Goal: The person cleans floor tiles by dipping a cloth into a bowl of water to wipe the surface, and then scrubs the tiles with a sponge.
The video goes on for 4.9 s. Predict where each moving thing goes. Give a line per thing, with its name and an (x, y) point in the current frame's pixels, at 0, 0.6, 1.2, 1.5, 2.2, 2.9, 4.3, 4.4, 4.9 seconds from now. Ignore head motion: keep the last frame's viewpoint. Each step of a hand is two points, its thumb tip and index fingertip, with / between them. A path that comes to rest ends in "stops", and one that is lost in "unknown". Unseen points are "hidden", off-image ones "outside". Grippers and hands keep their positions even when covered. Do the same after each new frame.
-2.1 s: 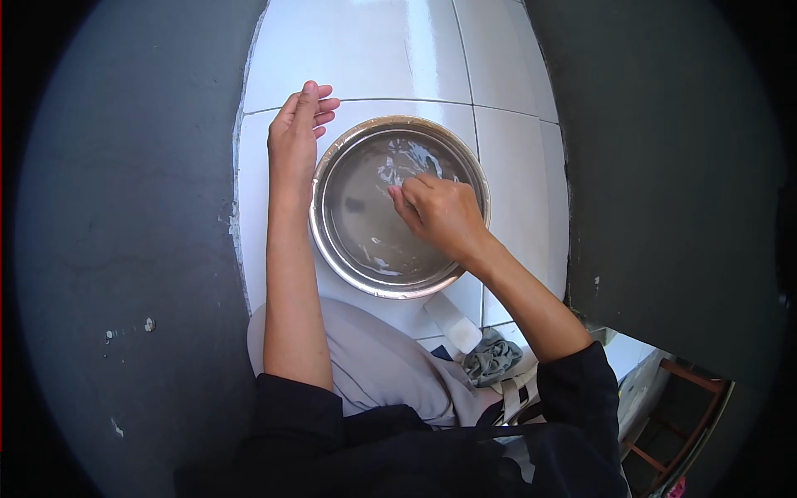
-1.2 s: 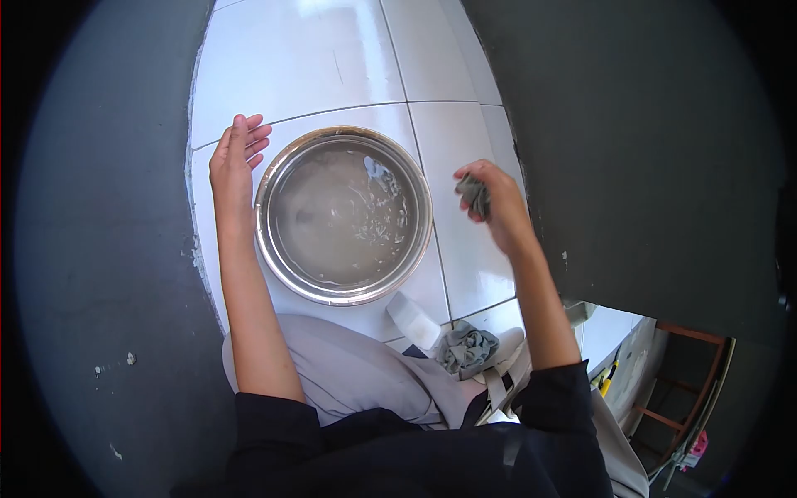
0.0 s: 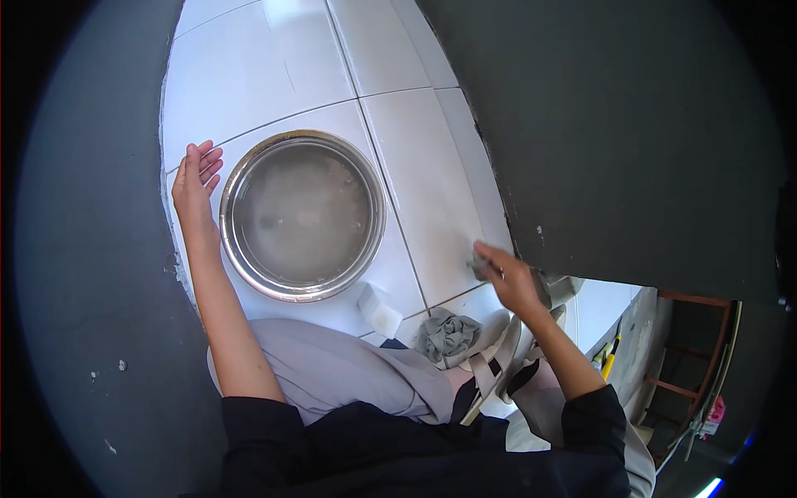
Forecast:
small grey wiping cloth: (481, 265) (370, 127) (457, 304) (455, 194) (489, 279) (429, 324) (413, 330) stops
white scrubbing sponge: (380, 311) (380, 311) (380, 311) (380, 311) (380, 311) (380, 311) (476, 273) (476, 276) (476, 286)
left hand: (190, 144)/(211, 143) (197, 137)/(216, 141) (191, 145)/(210, 144) (194, 142)/(213, 141) (192, 152)/(209, 149) (271, 197)/(281, 186) (222, 172)/(230, 167) (215, 172)/(223, 167) (243, 170)/(234, 164)
right hand: (486, 269)/(478, 245) (381, 134)/(368, 118) (471, 300)/(453, 292) (466, 196)/(453, 184) (494, 287)/(486, 277) (438, 326)/(437, 313) (474, 293)/(487, 265) (473, 300)/(485, 270) (471, 307)/(484, 280)

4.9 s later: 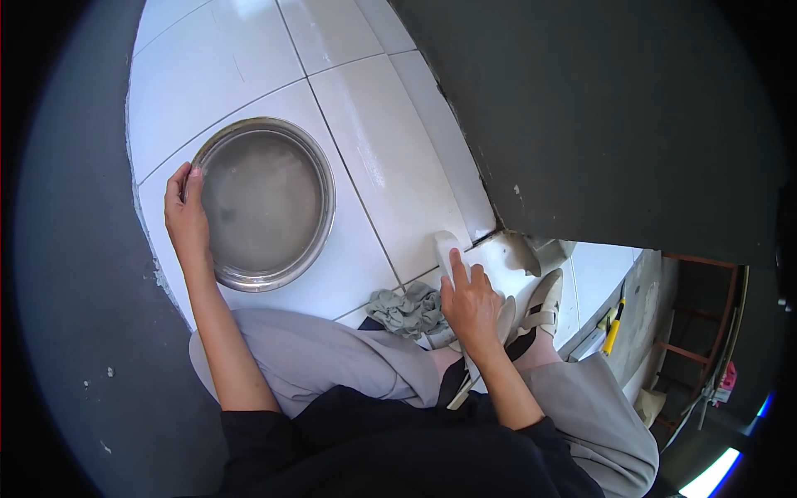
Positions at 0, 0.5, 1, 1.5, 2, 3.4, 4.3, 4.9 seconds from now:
white scrubbing sponge: (450, 256) (454, 235) (443, 170) (443, 167) (454, 183) (438, 144) (427, 121) (440, 154)
left hand: (193, 169)/(188, 165) (197, 172)/(187, 167) (210, 136)/(202, 173) stops
right hand: (446, 280)/(457, 249) (449, 258)/(460, 229) (440, 190)/(447, 157) (446, 193)/(447, 160) (456, 203)/(457, 174) (440, 159)/(440, 131) (431, 143)/(429, 114) (442, 170)/(440, 142)

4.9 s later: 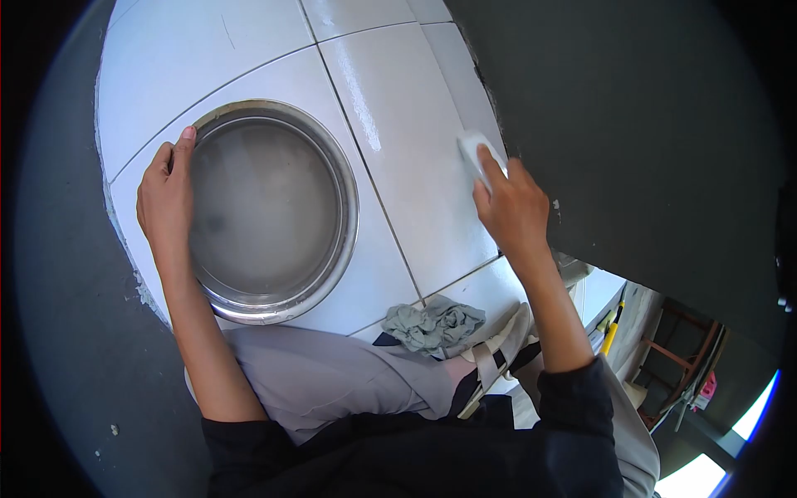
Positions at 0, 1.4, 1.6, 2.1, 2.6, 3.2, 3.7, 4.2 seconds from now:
white scrubbing sponge: (481, 157) (460, 105) (458, 91) (458, 115) (454, 93) (429, 27) (422, 21) (420, 52)
right hand: (483, 177)/(484, 144) (466, 125)/(465, 96) (467, 114)/(464, 86) (464, 141)/(462, 112) (464, 117)/(460, 97) (437, 40)/(433, 17) (431, 38)/(423, 13) (428, 69)/(423, 46)

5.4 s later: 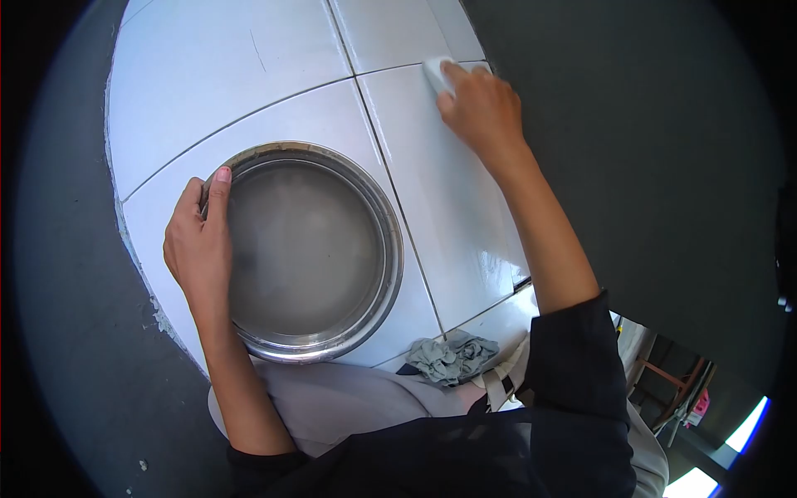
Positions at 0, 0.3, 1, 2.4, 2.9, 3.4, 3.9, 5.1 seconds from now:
white scrubbing sponge: (441, 77) (438, 92) (437, 137) (412, 106) (399, 78) (397, 77) (390, 109) (368, 94)
right hand: (451, 101)/(450, 72) (446, 109)/(448, 81) (442, 161)/(443, 132) (420, 128)/(421, 97) (410, 98)/(408, 70) (406, 106)/(402, 74) (404, 127)/(394, 95) (393, 114)/(384, 105)

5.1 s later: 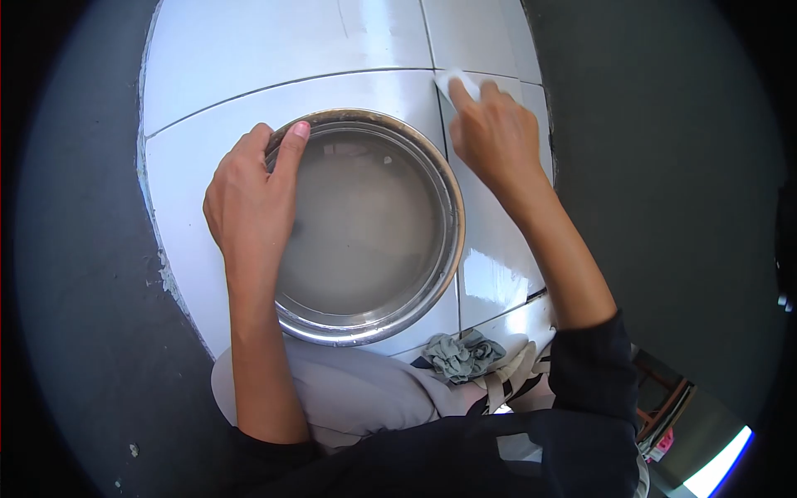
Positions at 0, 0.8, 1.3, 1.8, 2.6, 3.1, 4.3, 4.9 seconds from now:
white scrubbing sponge: (457, 91) (451, 91) (454, 108) (462, 101) (495, 78) (454, 77) (529, 115) (511, 134)
right hand: (476, 117)/(470, 106) (472, 115)/(457, 93) (475, 128)/(461, 106) (484, 123)/(470, 95) (508, 98)/(503, 86) (477, 94)/(470, 83) (534, 131)/(536, 104) (512, 158)/(517, 130)

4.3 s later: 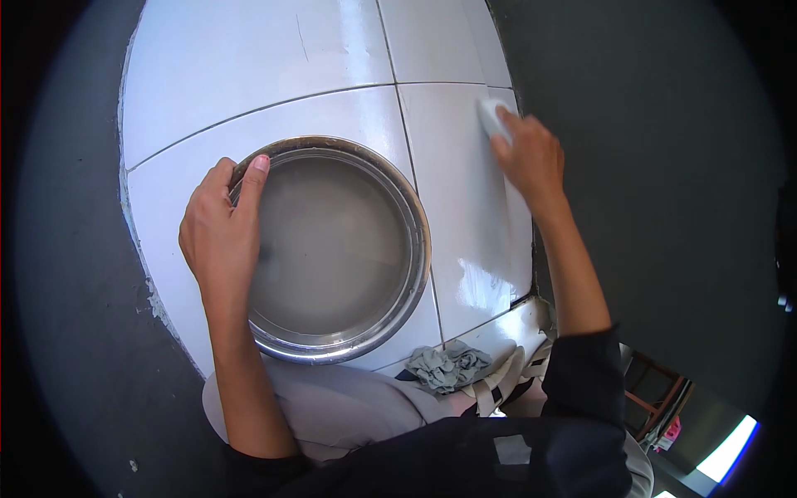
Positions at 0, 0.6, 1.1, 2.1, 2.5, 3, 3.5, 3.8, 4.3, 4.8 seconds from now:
white scrubbing sponge: (496, 121) (476, 142) (465, 121) (449, 137) (439, 188) (448, 221) (455, 243) (457, 219) (467, 232) (483, 259)
right hand: (501, 137)/(502, 109) (479, 167)/(483, 137) (468, 140)/(472, 110) (451, 163)/(451, 127) (451, 225)/(446, 188) (459, 253)/(451, 229) (461, 273)/(460, 235) (457, 252)/(461, 216) (466, 256)/(471, 220) (476, 279)/(487, 244)

